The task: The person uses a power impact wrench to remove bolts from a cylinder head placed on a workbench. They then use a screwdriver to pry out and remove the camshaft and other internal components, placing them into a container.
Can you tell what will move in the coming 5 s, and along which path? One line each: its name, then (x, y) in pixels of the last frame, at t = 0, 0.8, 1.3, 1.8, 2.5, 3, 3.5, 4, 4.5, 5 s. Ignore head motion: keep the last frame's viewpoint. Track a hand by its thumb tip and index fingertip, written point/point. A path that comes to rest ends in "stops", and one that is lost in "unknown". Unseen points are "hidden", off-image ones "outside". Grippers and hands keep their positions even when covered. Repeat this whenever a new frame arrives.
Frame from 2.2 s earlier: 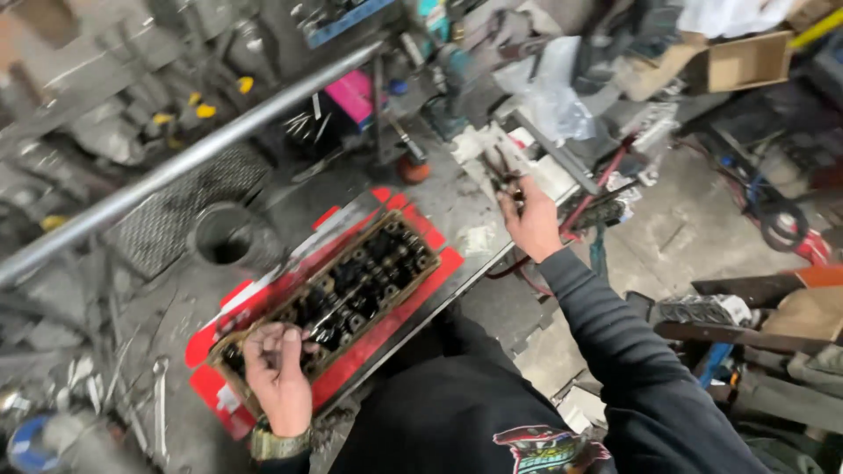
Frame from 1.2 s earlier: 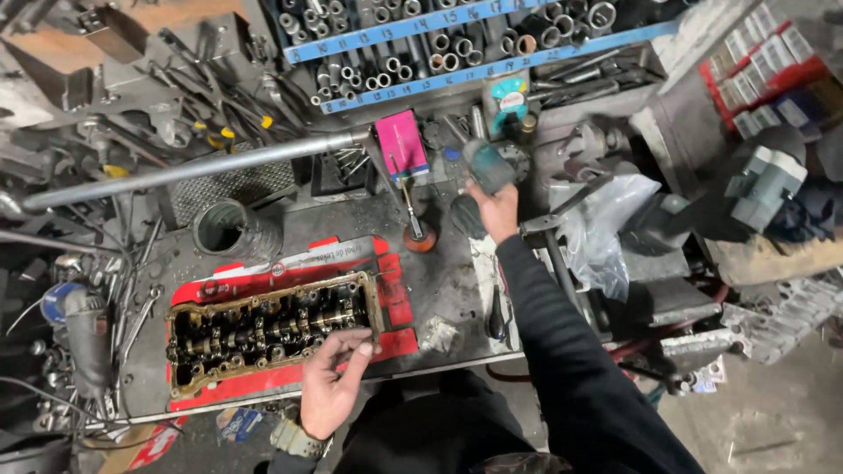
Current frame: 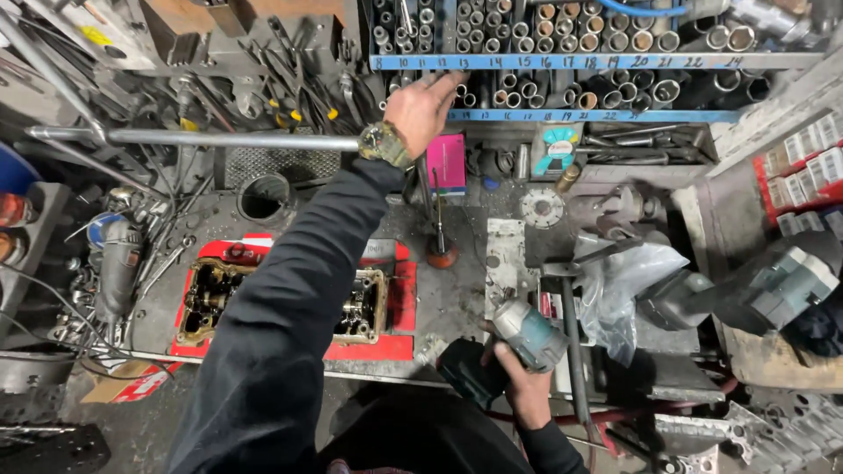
teal cordless impact wrench: (511, 348) (485, 338) (403, 347) (234, 365) (242, 375) (197, 374) (101, 407) (76, 441) (125, 419) (80, 360)
left hand: (452, 86)/(461, 69) (444, 68)/(439, 81) (332, 240)/(335, 223) outside outside unknown
right hand: (498, 350)/(494, 324) (478, 344)/(491, 328) (425, 343)/(420, 337) (279, 365)/(292, 334) (287, 375)/(310, 349) (255, 375)/(273, 349) (191, 409)/(204, 378) (166, 452)/(165, 387) (193, 438)/(200, 405) (107, 320)/(161, 313)

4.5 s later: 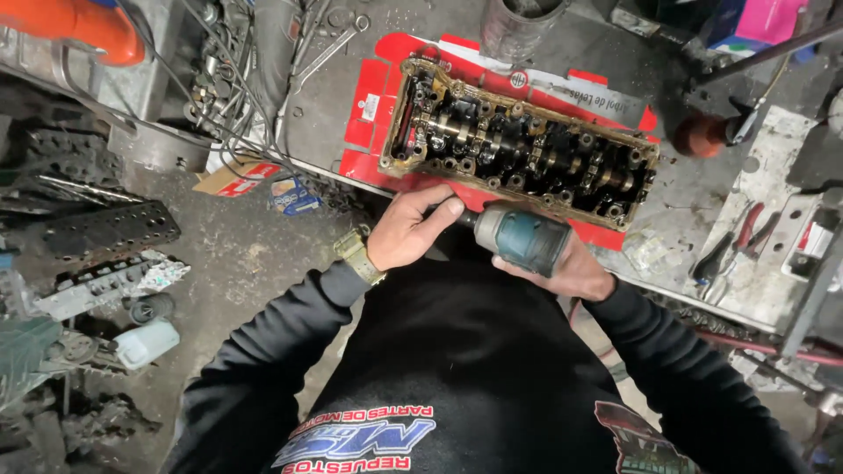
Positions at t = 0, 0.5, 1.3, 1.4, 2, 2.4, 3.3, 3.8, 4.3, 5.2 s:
teal cordless impact wrench: (520, 238) (519, 135) (481, 117) (483, 115) (479, 133) (478, 131) (489, 113) (471, 107) (472, 114) (477, 104)
left hand: (464, 202)/(471, 212) (451, 127)/(472, 109) (430, 126)/(441, 100) (431, 125)/(438, 102) (423, 120)/(433, 115) (425, 119)/(438, 111) (435, 108)/(451, 95) (436, 106)/(431, 87) (433, 103)/(443, 91) (436, 105)/(450, 90)
right hand: (493, 265)/(500, 230) (496, 84)/(500, 95) (428, 79)/(465, 117) (432, 84)/(462, 112) (432, 66)/(449, 121) (421, 67)/(442, 117) (442, 40)/(458, 115) (423, 51)/(453, 115) (415, 29)/(433, 93) (411, 29)/(433, 87)

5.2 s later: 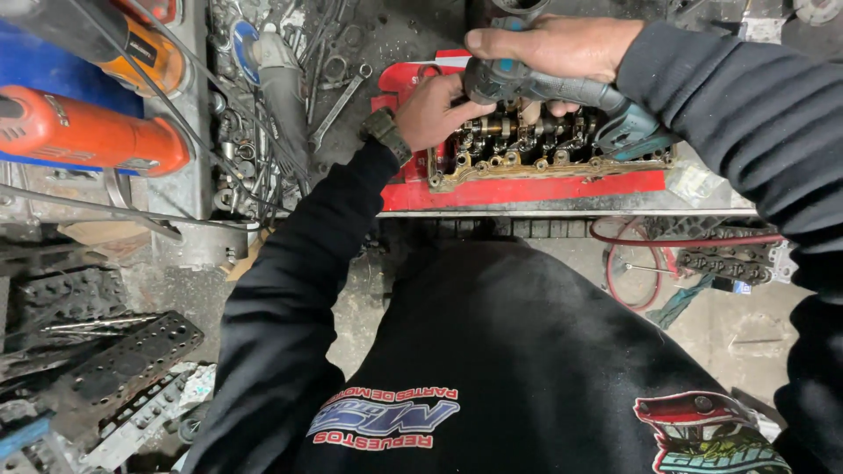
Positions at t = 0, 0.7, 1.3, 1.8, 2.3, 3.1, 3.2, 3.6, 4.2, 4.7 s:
teal cordless impact wrench: (553, 90) (613, 101) (631, 69) (622, 58) (621, 63) (614, 66) (614, 62) (601, 94) (590, 103) (598, 93)
left hand: (487, 110)/(491, 94) (538, 101)/(533, 47) (582, 67)/(593, 33) (562, 65)/(567, 35) (565, 64)/(561, 31) (556, 55)/(560, 38) (557, 50)/(561, 41) (542, 88)/(548, 72) (527, 109)/(534, 84) (539, 92)/(545, 81)
right hand: (476, 40)/(494, 91) (546, 50)/(553, 108) (595, 120)/(631, 62) (608, 67)/(619, 37) (609, 71)/(621, 39) (591, 80)/(607, 46) (590, 72)/(613, 28) (570, 100)/(598, 69) (575, 98)/(584, 79) (584, 97)/(595, 69)

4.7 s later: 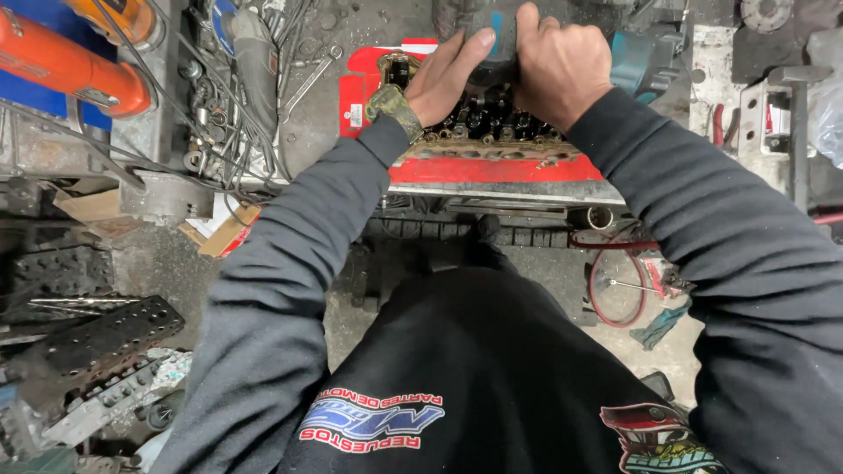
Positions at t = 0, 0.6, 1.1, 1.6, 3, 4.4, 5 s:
teal cordless impact wrench: (543, 47) (618, 37) (626, 42) (631, 34) (612, 74) (691, 62) (681, 66)
left hand: (482, 40)/(495, 41) (557, 13)/(561, 5) (554, 11)/(559, 9) outside/(582, 2) (547, 52)/(560, 48) (642, 55)/(634, 42) (626, 67)/(599, 40)
right hand: (534, 57)/(539, 26) (586, 34)/outside (603, 38)/(627, 10) (610, 39)/outside (590, 79)/(605, 50) (649, 75)/(688, 24) (678, 56)/(688, 15)

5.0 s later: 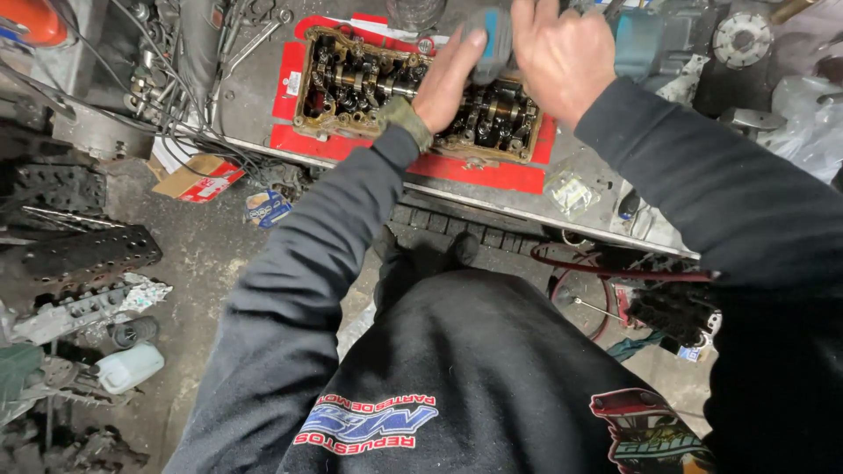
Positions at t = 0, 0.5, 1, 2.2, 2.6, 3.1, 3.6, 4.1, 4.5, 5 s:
teal cordless impact wrench: (547, 46) (550, 39) (560, 39) (546, 76) (545, 76) (556, 69) (642, 57) (628, 69) (625, 52) (631, 59)
left hand: (477, 39)/(481, 14) (478, 22)/(500, 21) (490, 14)/(510, 23) (474, 45)/(484, 32) (471, 50)/(502, 46) (481, 52)/(504, 54) (573, 21)/(593, 26) (566, 23)/(588, 30) (564, 27)/(570, 40) (575, 12)/(581, 40)
right hand: (545, 36)/outside (541, 38)/(542, 15) (551, 40)/(556, 17) (537, 72)/(543, 38) (537, 68)/(541, 49) (544, 68)/(549, 43) (596, 75)/(643, 11) (613, 67)/(634, 30) (618, 54)/(627, 24) (603, 68)/(641, 19)

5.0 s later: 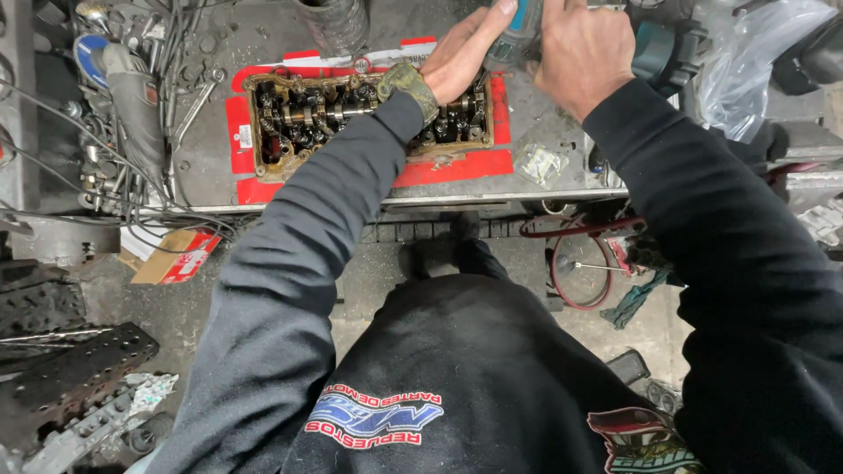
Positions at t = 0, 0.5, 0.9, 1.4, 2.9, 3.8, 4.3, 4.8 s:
teal cordless impact wrench: (569, 37) (586, 64) (578, 55) (580, 56) (662, 40) (638, 83) (623, 78) (623, 78)
black impact socket: hidden hidden hidden hidden (571, 18) (632, 15) (623, 5) (623, 5)
oily rocker arm: hidden hidden hidden hidden (469, 69) (413, 48) outside hidden
left hand: (502, 10)/(515, 30) (508, 42)/(497, 28) (505, 38)/(526, 37) (509, 44)/(509, 60) (470, 71)/(482, 62) (440, 68)/(410, 43) (332, 1)/outside (439, 122)/(433, 81)
right hand: (544, 50)/outside (554, 67)/(577, 23) (563, 56)/(572, 24) (570, 55)/(573, 26) (627, 57)/(663, 9) (619, 95)/(650, 73) (614, 123)/(618, 123) (493, 102)/(496, 82)

